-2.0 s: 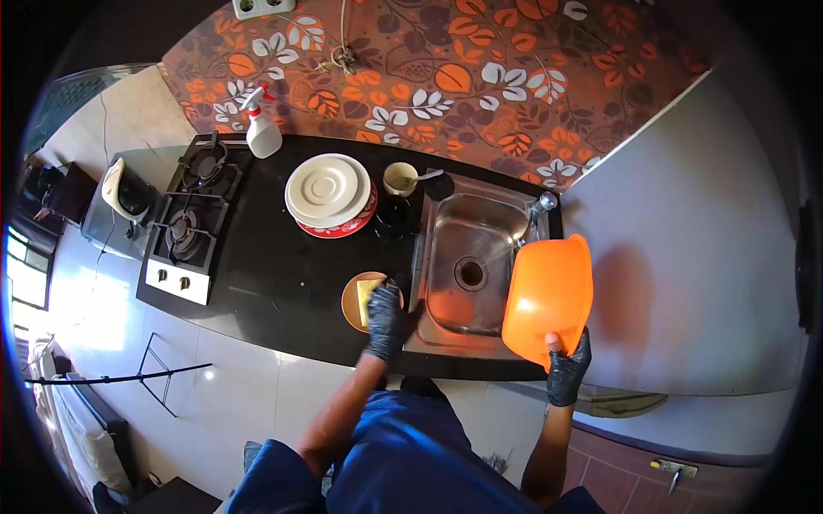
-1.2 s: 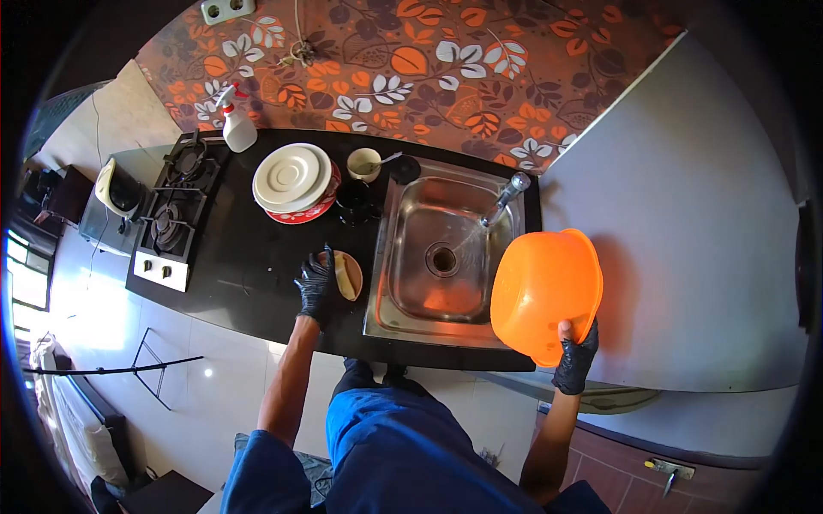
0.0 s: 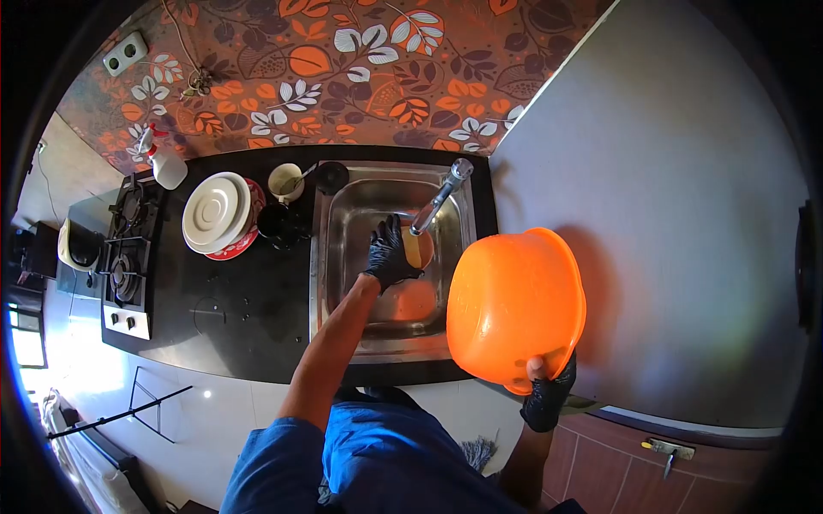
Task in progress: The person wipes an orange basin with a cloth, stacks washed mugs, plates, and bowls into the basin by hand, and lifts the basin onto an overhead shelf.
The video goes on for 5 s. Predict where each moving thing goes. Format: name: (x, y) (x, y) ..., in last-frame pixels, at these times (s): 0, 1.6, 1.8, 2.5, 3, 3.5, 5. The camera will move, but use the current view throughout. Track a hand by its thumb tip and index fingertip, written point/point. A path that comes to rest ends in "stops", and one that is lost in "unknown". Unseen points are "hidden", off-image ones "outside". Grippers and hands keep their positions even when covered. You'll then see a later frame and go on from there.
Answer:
orange plastic basin: (517, 310) hidden (518, 303) (517, 314) (525, 310) (531, 303) (386, 276)
small dish with yellow sponge: (413, 248) (412, 244) (410, 250) (411, 256) (416, 252) (409, 272) hidden
left hand: (418, 264)/(402, 221) (419, 266)/(404, 217) (415, 273)/(397, 222) (419, 276)/(399, 231) (422, 274)/(406, 225) (411, 296)/(400, 246) (331, 324)/(337, 309)

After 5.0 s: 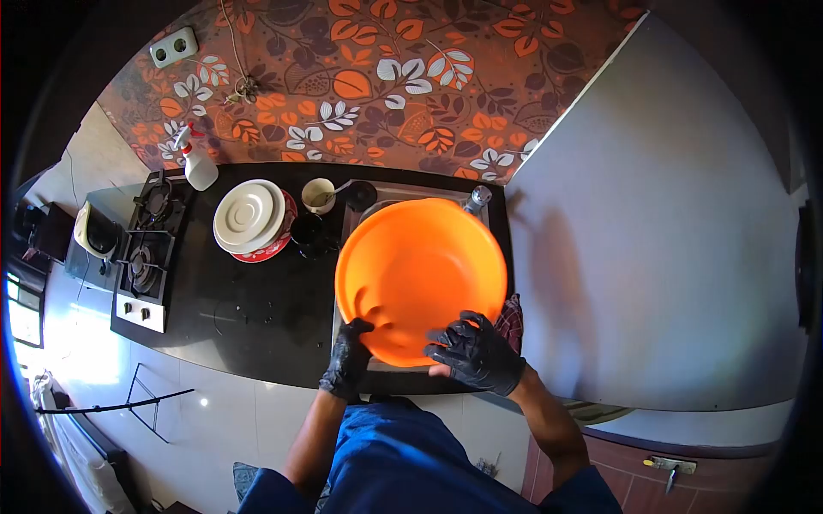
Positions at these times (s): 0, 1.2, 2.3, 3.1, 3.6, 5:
orange plastic basin: (420, 280) (274, 362) (278, 364) (277, 363) (284, 357) (412, 332)
small dish with yellow sponge: hidden (422, 277) (424, 278) (393, 311) (393, 311) hidden
left hand: (366, 322)/(371, 310) (274, 427)/(277, 425) (274, 426)/(278, 425) (273, 428)/(274, 420) (278, 419)/(280, 415) (376, 318)/(362, 304)
right hand: (449, 354)/(444, 339) (441, 292)/(446, 286) (442, 293)/(444, 287) (469, 253)/(469, 264) (477, 198)/(476, 206) (453, 307)/(458, 289)

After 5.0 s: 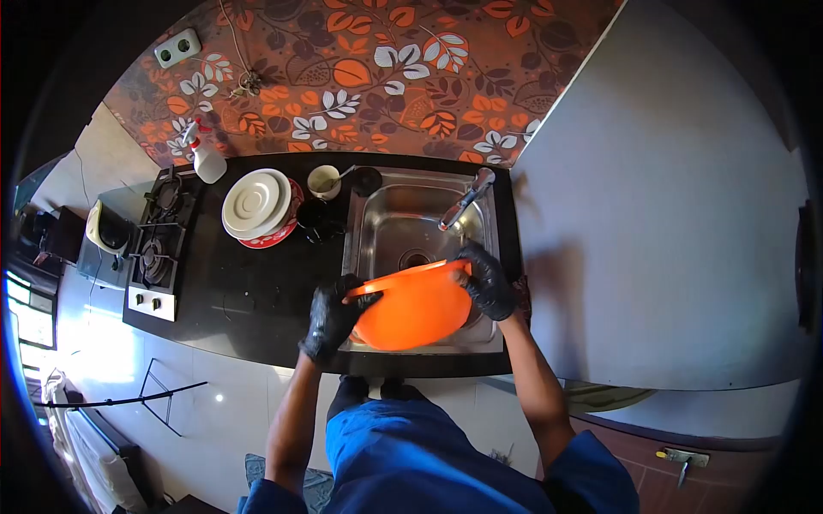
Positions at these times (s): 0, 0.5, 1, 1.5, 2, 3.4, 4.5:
orange plastic basin: (410, 306) (413, 285) (436, 290) (415, 302) (394, 251) (404, 260) (285, 304)
dark red cloth: (522, 299) (516, 296) (508, 273) (453, 252) (469, 290) (524, 303) (501, 317)
left hand: (375, 292)/(361, 279) (350, 287)/(357, 296) (382, 299)/(389, 311) (368, 309)/(372, 312) (336, 254)/(362, 254) (382, 333)/(378, 319) (286, 366)/(285, 353)
right hand: (451, 279)/(456, 262) (510, 298)/(513, 290) (518, 294)/(532, 267) (461, 254)/(450, 229) (462, 291)/(465, 271) (526, 292)/(528, 283) (336, 316)/(341, 308)

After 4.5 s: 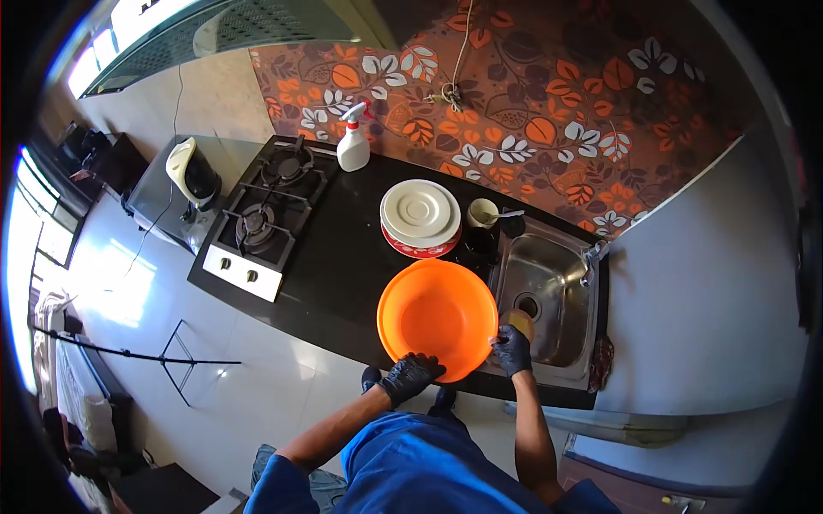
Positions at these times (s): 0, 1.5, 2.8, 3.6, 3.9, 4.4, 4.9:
black mug: (477, 247) (488, 246) (546, 295) (437, 321) (436, 318) (436, 305) (430, 303)
left hand: (435, 378)/(436, 365) (392, 318)/(380, 297) (391, 316)/(383, 295) unknown
right hand: (493, 339)/(497, 332) (504, 258)/(505, 256) (546, 304)/(539, 303) (436, 301)/(436, 302) (438, 298)/(436, 295) (424, 323)/(431, 289) (445, 295)/(443, 307)

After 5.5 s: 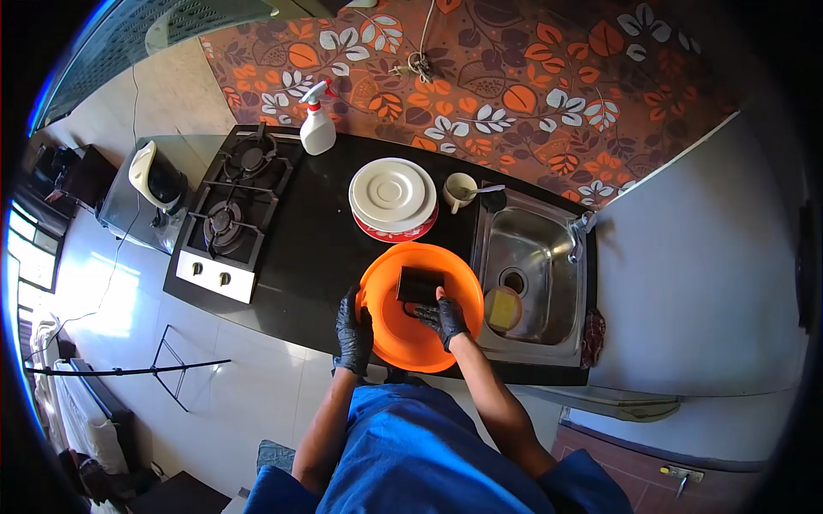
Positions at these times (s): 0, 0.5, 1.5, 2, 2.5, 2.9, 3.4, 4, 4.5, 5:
metal spoon: (484, 190) (484, 190) (477, 190) (479, 182) (469, 264) (446, 274) stops
right hand: (441, 287)/(430, 294) (458, 267)/(462, 262) (486, 191)/(487, 189) (495, 186)/(493, 183) (502, 280)/(501, 275) (465, 292)/(464, 286) (463, 283)/(463, 276) (451, 258)/(456, 246) (414, 201)/(436, 198) (416, 200)/(431, 199)

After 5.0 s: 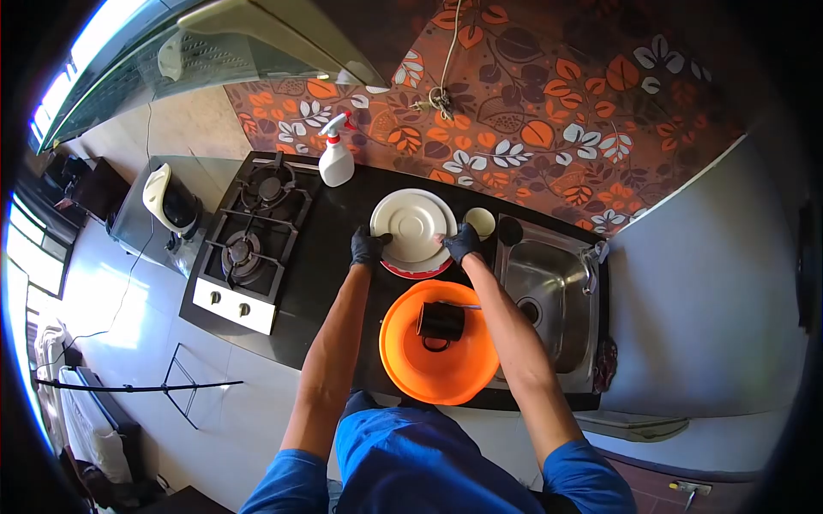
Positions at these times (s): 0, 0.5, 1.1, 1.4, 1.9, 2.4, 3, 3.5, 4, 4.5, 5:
stack of white plates: (413, 227) (430, 253) (448, 335) (449, 356) (444, 370) (447, 354) (448, 326) stops
left hand: (387, 238)/(377, 228) (403, 255)/(398, 238) (421, 330)/(422, 320) (417, 348)/(419, 346) (415, 359)/(419, 363) (416, 340)/(420, 348) (427, 331)/(414, 297) (426, 333)/(415, 296) stops
right hand: (437, 236)/(451, 235) (460, 263)/(472, 247) (481, 351)/(470, 336) (478, 373)/(468, 363) (475, 382)/(463, 371) (471, 364)/(469, 349) (465, 333)/(464, 311) (461, 328)/(462, 298) (458, 324)/(461, 298) (429, 259)/(421, 249) (428, 256)/(426, 254)

